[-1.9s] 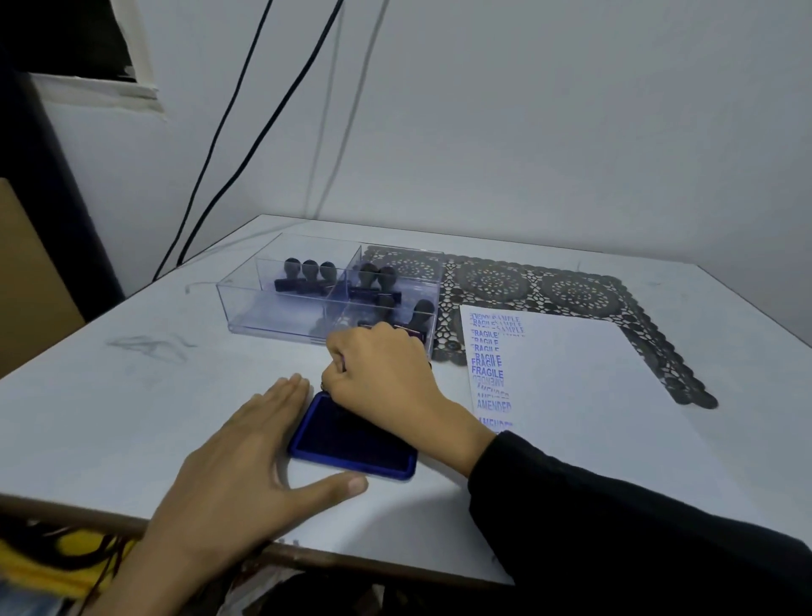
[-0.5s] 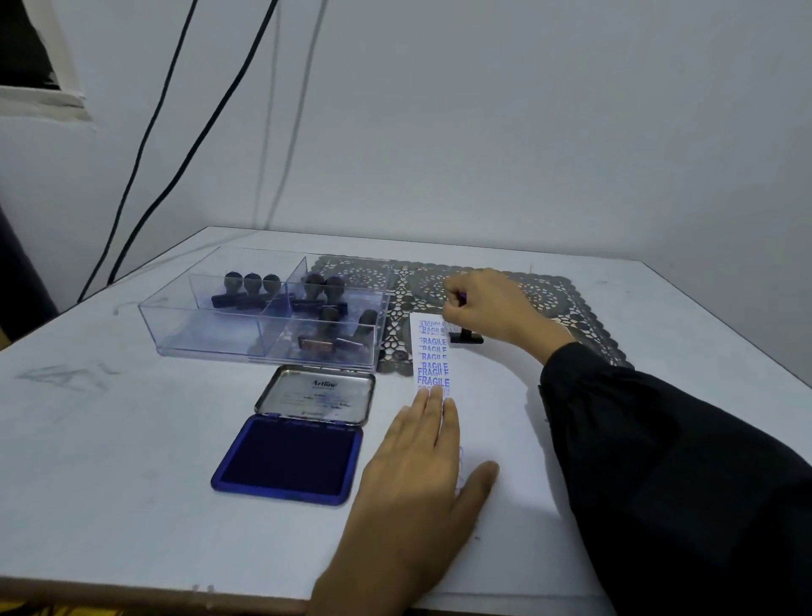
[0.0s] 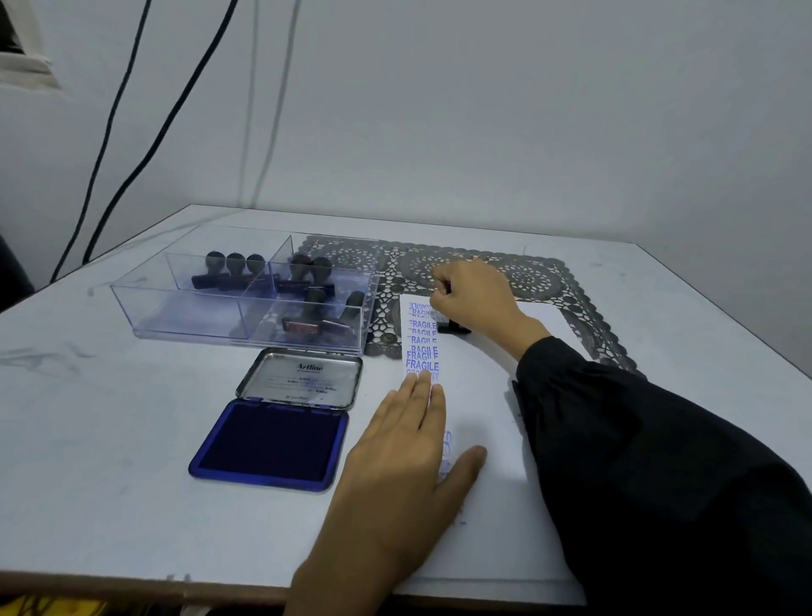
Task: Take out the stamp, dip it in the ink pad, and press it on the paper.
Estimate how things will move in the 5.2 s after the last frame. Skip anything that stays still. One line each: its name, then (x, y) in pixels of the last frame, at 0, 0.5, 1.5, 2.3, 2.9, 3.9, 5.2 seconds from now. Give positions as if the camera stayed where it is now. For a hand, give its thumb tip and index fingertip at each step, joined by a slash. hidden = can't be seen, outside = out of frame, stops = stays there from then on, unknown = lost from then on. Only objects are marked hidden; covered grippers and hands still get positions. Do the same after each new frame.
black rubber stamp with purple-topped knob: (452, 314) (456, 308) (354, 227) (354, 276) stops
black rubber stamp with purple-topped knob: (321, 278) (321, 278) (321, 278) (319, 273) (324, 219) (261, 401) (456, 310)
left hand: (470, 433)/(426, 399) (471, 423)/(437, 434) (320, 325)/(301, 263) (281, 306)/(263, 268) (274, 311)/(261, 269) (220, 383)/(233, 344) (473, 418)/(448, 347)
right hand: (444, 291)/(451, 298) (449, 286)/(457, 295) (350, 223)/(351, 218) (313, 248)/(323, 239) (317, 202)/(328, 216) (241, 371)/(262, 389) (439, 292)/(456, 296)

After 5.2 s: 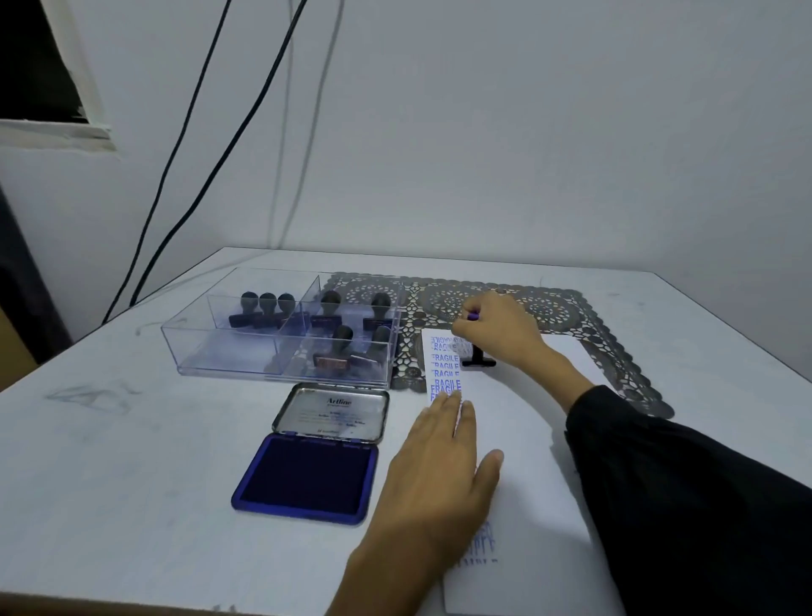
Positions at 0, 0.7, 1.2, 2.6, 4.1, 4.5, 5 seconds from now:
black rubber stamp with purple-topped knob: (477, 343) (474, 355) (468, 306) (287, 462) (477, 367) (488, 321) (323, 414)
left hand: (500, 451)/(471, 380) (501, 451)/(472, 377) (318, 419)/(302, 363) (250, 425)/(235, 386) (484, 440)/(468, 387) (453, 423)/(439, 363) (259, 433)/(254, 397)
right hand: (460, 326)/(477, 330) (467, 329)/(474, 339) (449, 274)/(467, 293) (264, 438)/(286, 442) (456, 340)/(472, 347) (463, 286)/(483, 308) (298, 385)/(327, 392)

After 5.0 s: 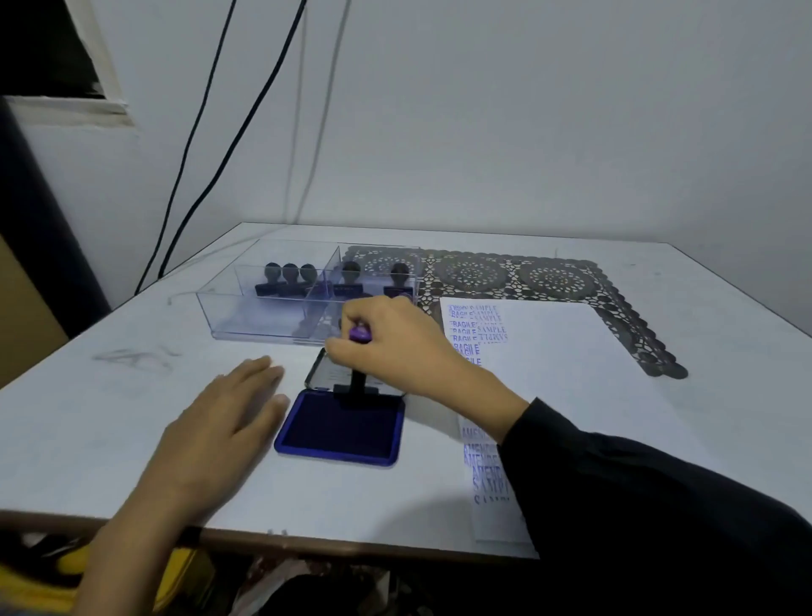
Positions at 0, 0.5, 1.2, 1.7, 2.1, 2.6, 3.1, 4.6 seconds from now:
black rubber stamp with purple-topped knob: (359, 365) (333, 375) (413, 331) (499, 328) (494, 332) (498, 328) (451, 302) hidden
left hand: (295, 388)/(286, 357) (282, 390)/(285, 354) (330, 376)/(324, 334) (526, 412)/(503, 356) (529, 422)/(504, 361) (530, 419)/(508, 354) (315, 374)/(301, 334) (287, 391)/(281, 357)
right hand: (330, 343)/(357, 349) (314, 346)/(328, 349) (380, 290)/(412, 323) (482, 306)/(503, 314) (480, 312)/(500, 319) (482, 305)/(499, 315) (430, 274)/(452, 287) (308, 372)/(327, 379)

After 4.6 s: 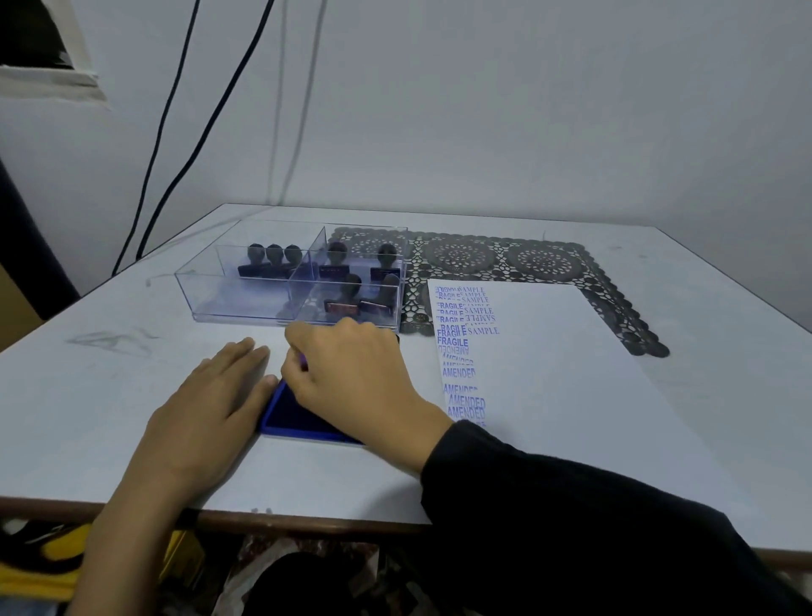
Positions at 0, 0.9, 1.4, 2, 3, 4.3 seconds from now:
black rubber stamp with purple-topped knob: hidden (487, 318) (481, 327) (501, 261) (367, 237) (359, 266)
left hand: (272, 372)/(265, 338) (508, 406)/(486, 347) (507, 406)/(484, 343) (403, 369)/(391, 309) (284, 279)/(289, 265) (287, 287)/(290, 270)
right hand: (293, 353)/(312, 359) (470, 295)/(490, 302) (473, 300)/(484, 310) (482, 240)/(510, 248) (359, 235)/(369, 217) (319, 258)/(336, 241)

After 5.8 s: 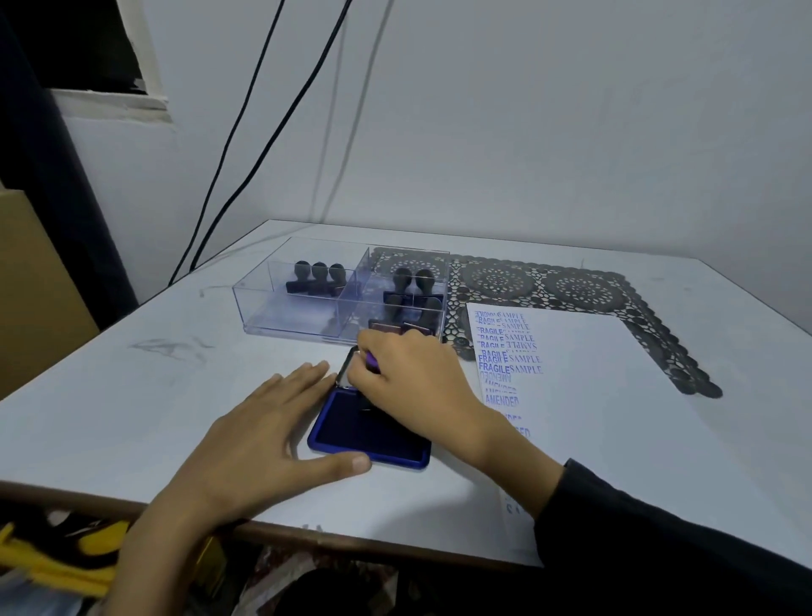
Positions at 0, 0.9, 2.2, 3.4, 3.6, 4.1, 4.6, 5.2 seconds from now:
black rubber stamp with purple-topped knob: (370, 385) (534, 339) (552, 330) (380, 390) (379, 393) (378, 408) (532, 344) (537, 370)
left hand: (367, 460)/(347, 355) (525, 473)/(476, 348) (571, 462)/(510, 397) (378, 464)/(326, 356) (379, 464)/(334, 358) (375, 464)/(324, 352) (563, 486)/(518, 384) (565, 468)/(504, 430)
right hand: (352, 347)/(370, 359) (510, 310)/(537, 328) (526, 307)/(548, 323) (339, 379)/(381, 383) (350, 371)/(379, 378) (348, 387)/(370, 386) (509, 331)/(525, 333) (517, 340)/(541, 351)

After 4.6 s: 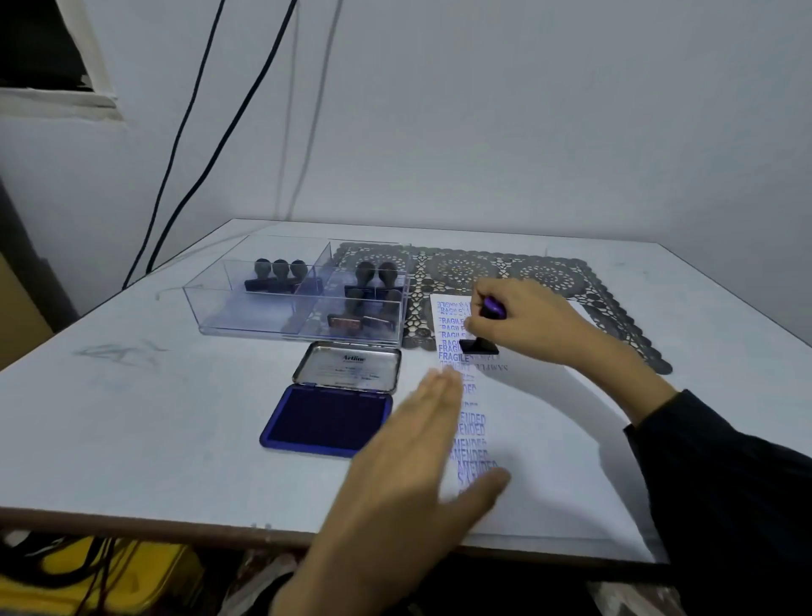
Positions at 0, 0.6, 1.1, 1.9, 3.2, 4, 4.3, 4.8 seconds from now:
black rubber stamp with purple-topped knob: (485, 330) (491, 356) (497, 335) (314, 369) (501, 354) (493, 370) (492, 311) (349, 362)
left hand: (509, 466)/(469, 369) (517, 450)/(464, 417) (511, 442)/(472, 383) (319, 460)/(285, 358) (516, 450)/(478, 419) (506, 448)/(463, 424) (463, 448)/(416, 335) (335, 457)/(286, 351)
right hand: (465, 318)/(481, 320) (475, 327)/(497, 337) (478, 309)/(496, 321) (300, 352)/(317, 360) (480, 331)/(502, 337) (476, 340)/(494, 345) (471, 286)/(487, 299) (323, 340)/(344, 348)

